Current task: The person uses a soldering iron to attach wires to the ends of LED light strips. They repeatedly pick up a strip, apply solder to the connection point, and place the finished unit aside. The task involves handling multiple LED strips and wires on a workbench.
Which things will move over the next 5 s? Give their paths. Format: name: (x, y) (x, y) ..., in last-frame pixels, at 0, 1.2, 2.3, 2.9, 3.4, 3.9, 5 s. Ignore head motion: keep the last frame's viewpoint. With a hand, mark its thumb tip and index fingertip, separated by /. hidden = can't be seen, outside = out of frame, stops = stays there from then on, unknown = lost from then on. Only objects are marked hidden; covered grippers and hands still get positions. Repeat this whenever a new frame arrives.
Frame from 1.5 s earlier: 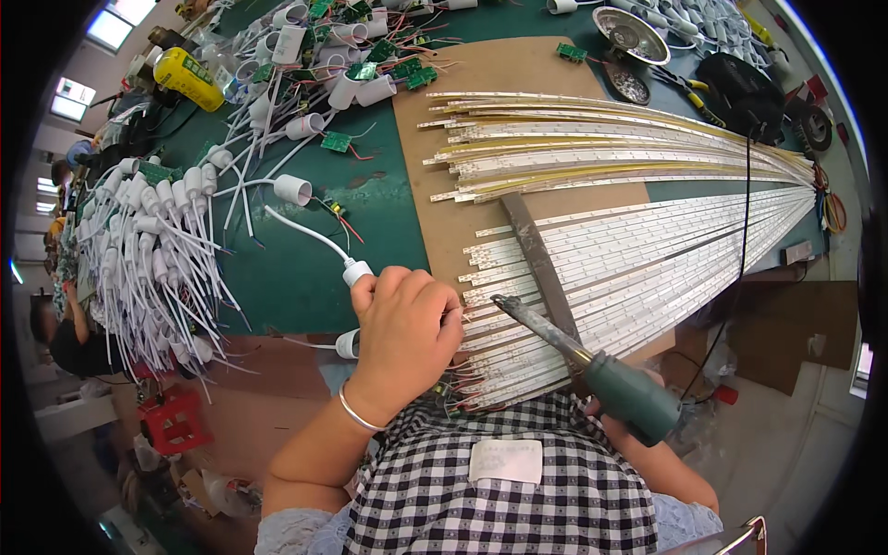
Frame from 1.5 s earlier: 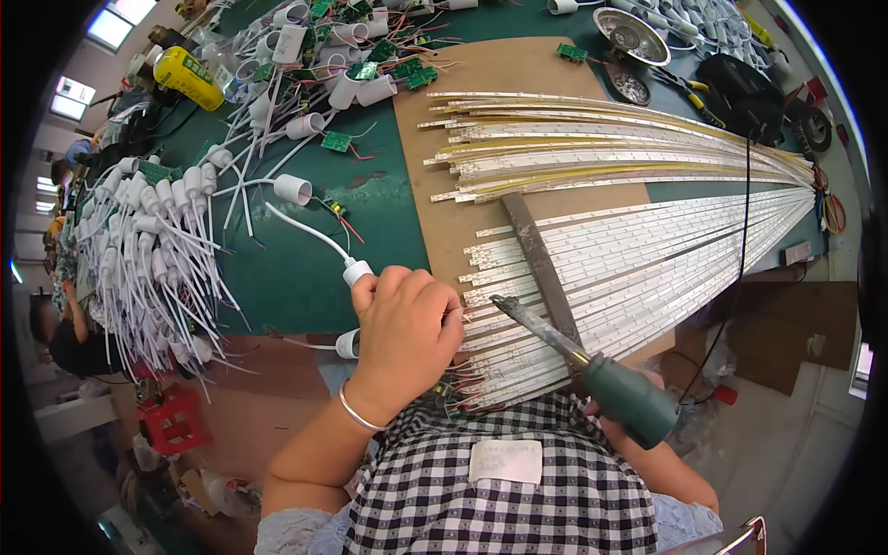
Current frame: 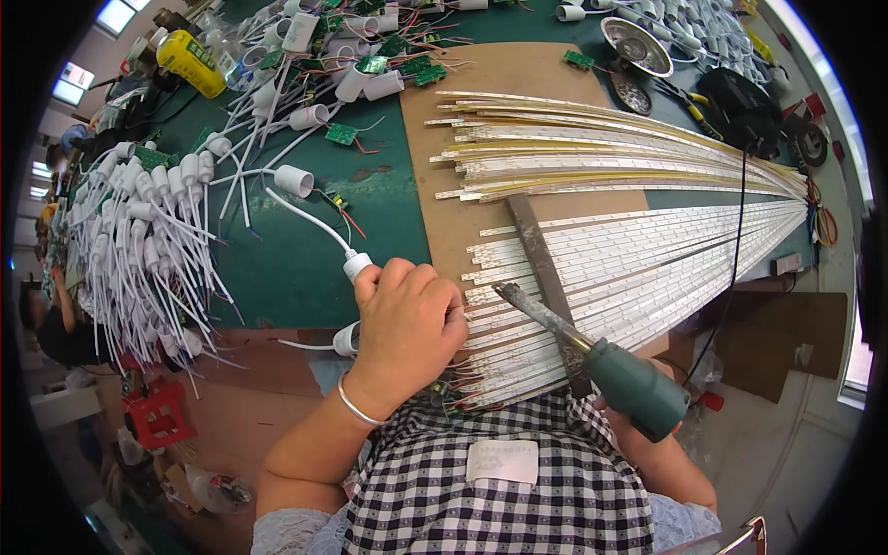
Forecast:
green soldering gun: (615, 372) (605, 368) (592, 373) (610, 365) (620, 363) stops
left hand: (451, 311)/(450, 309) (452, 309)/(450, 309) (452, 309)/(450, 308) (451, 311)/(449, 310) (442, 312)/(442, 314) (443, 312)/(442, 313) (439, 328)/(450, 315)
right hand: (593, 410)/(599, 374) (601, 399)/(600, 370) (576, 410)/(587, 370) (587, 405)/(595, 370) (602, 391)/(603, 361) (608, 395)/(597, 371) (598, 396)/(594, 381)

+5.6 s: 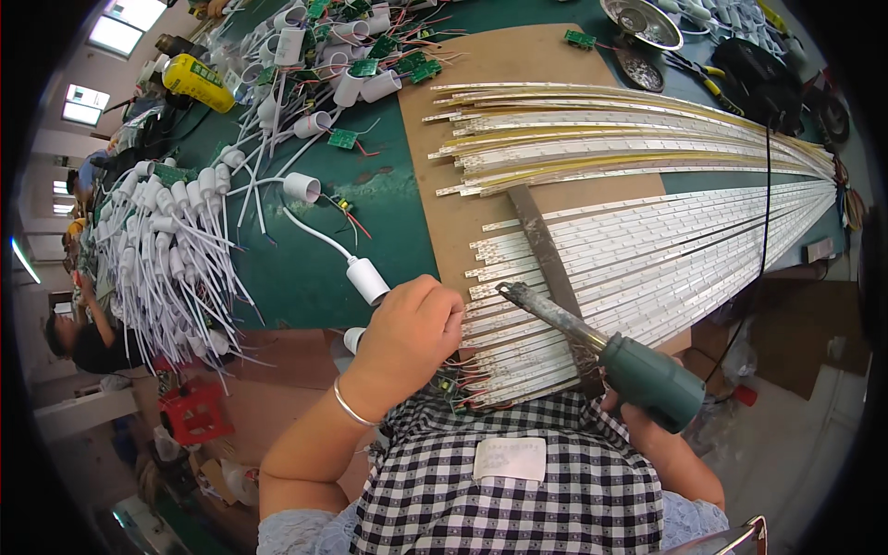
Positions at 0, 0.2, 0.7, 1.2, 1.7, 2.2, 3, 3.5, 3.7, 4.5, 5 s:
green soldering gun: (630, 365) (626, 367) (609, 372) (603, 371) (634, 355) (637, 362) (648, 349) (657, 347) (662, 343) (660, 344) (644, 350)
white socket with cable and circuit board: (368, 280) (368, 282) (366, 285) (363, 284) (364, 284) (367, 283) (366, 275) (356, 313) (351, 332) stops
white socket with cable and circuit board: (302, 187) (302, 187) (302, 187) (302, 187) (302, 187) (302, 187) (302, 187) (302, 187) (302, 187) (327, 222) (349, 268)
left hand: (453, 319)/(453, 312) (453, 317)/(456, 311) (454, 320)/(455, 311) (456, 320)/(456, 311) (453, 320)/(454, 312) (451, 318)/(454, 312) (452, 324)/(453, 310) (423, 354)/(400, 318) (345, 282)/(351, 260) (409, 254)/(405, 244) (451, 290)/(453, 284)
right hand: (612, 402)/(611, 367) (603, 407)/(610, 370) (596, 408)/(608, 363) (602, 403)/(599, 370) (618, 389)/(614, 359) (617, 394)/(620, 360) (637, 385)/(629, 356) (649, 387)/(634, 350) (653, 382)/(642, 341) (647, 378)/(634, 345) (626, 385)/(625, 358)

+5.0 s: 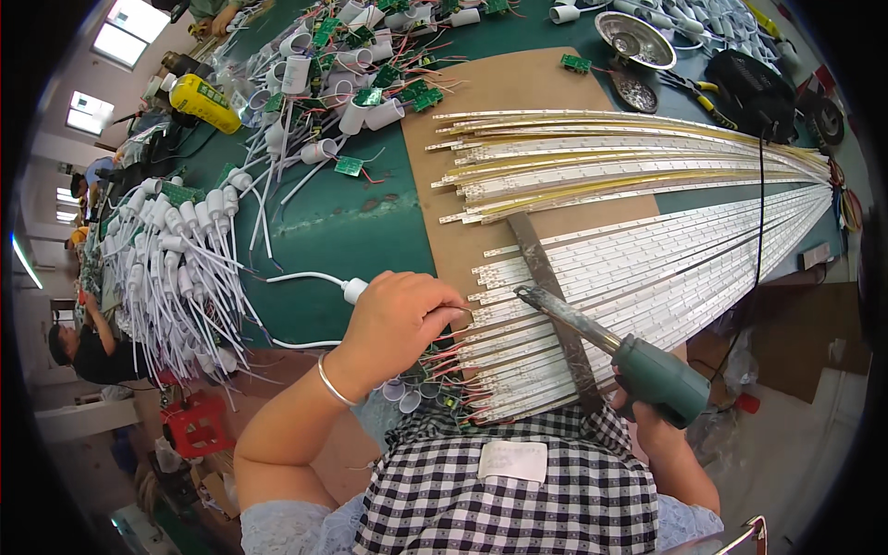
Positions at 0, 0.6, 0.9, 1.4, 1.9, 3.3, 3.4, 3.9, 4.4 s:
green soldering gun: (641, 365) (634, 371) (632, 373) (618, 387) (616, 385) (616, 378) (613, 378) (606, 378) (626, 377)
white socket with cable and circuit board: (357, 291) (358, 308) (356, 310) (359, 315) stops
left hand: (454, 312)/(457, 307) (457, 325)/(455, 324) stops
right hand: (624, 399)/(623, 373) (612, 403)/(617, 377) (613, 405)/(610, 384) (596, 422)/(606, 383) (598, 422)/(615, 377) (600, 414)/(609, 377) (599, 415)/(608, 375) (591, 417)/(601, 374) (604, 413)/(613, 374)

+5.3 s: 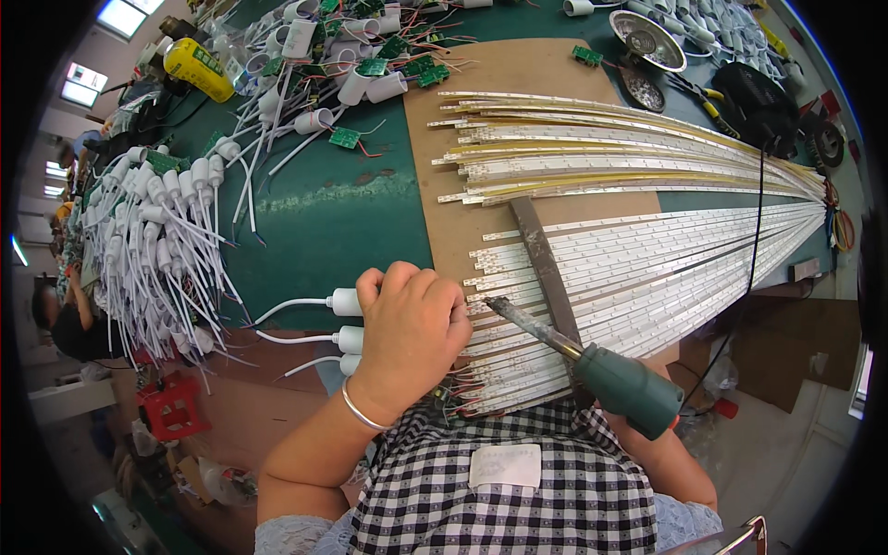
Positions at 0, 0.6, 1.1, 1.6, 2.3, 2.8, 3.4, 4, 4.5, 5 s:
green soldering gun: (608, 376) (621, 371) (619, 368) (622, 366) (610, 374) (602, 372) (631, 361) (624, 370) stops
white socket with cable and circuit board: (347, 301) (352, 288) stops
right hand: (590, 413)/(606, 367) (599, 406)/(602, 376) (602, 405)/(600, 377) (605, 400)/(605, 373) (593, 409)/(603, 370) (587, 411)/(601, 364) (603, 397)/(605, 368) (604, 405)/(607, 376) stops

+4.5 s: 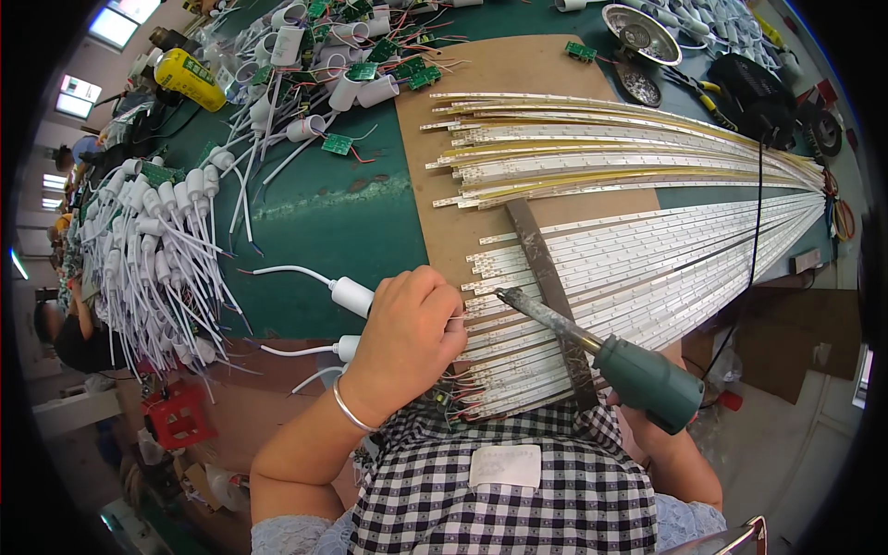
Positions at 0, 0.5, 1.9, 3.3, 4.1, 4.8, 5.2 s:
green soldering gun: (627, 369) (623, 371) (606, 369) (655, 351) (673, 355) (676, 337) (672, 333)
white socket with cable and circuit board: (352, 297) (352, 297) (349, 300) (350, 300) (340, 312) stops
white socket with cable and circuit board: (305, 128) (305, 128) (305, 128) (305, 128) (305, 128) (308, 149) (310, 161)
left hand: (452, 319)/(450, 315) (454, 318)/(451, 314) (453, 316)/(451, 311) (451, 316)/(446, 310) (457, 322)/(447, 312) (342, 160)/(358, 144) (376, 189)/(373, 184)
right hand: (607, 404)/(608, 376) (605, 407)/(606, 375) (598, 403)/(607, 362) (663, 394)/(635, 347) (673, 404)/(658, 352) (668, 386)/(663, 336) (669, 376)/(657, 330)

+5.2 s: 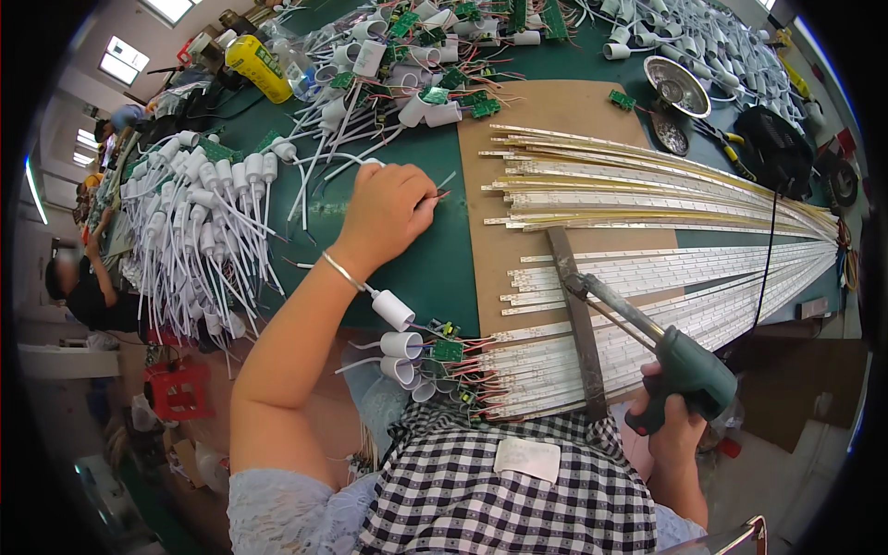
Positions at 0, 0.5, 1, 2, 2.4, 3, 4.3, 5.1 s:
green soldering gun: (677, 357) (661, 363) (656, 366) (617, 404) (607, 419) (594, 422) (664, 379) (651, 372)
white socket with cable and circuit board: (372, 166) (416, 242) (418, 255) (422, 258) (424, 252) (419, 254) stops
left hand: (429, 202)/(428, 196) (476, 291)/(470, 288) (476, 309)/(473, 308) (490, 314)/(488, 314) (492, 315)/(490, 314) (490, 316)/(487, 317) (484, 317)/(485, 315) (486, 315)/(487, 309)
right hand: (672, 394)/(664, 354) (646, 401)/(645, 363) (648, 401)/(638, 366) (597, 436)/(608, 402) (574, 443)/(585, 411) (582, 447)/(582, 409) (645, 414)/(637, 383) (639, 413)/(631, 367)

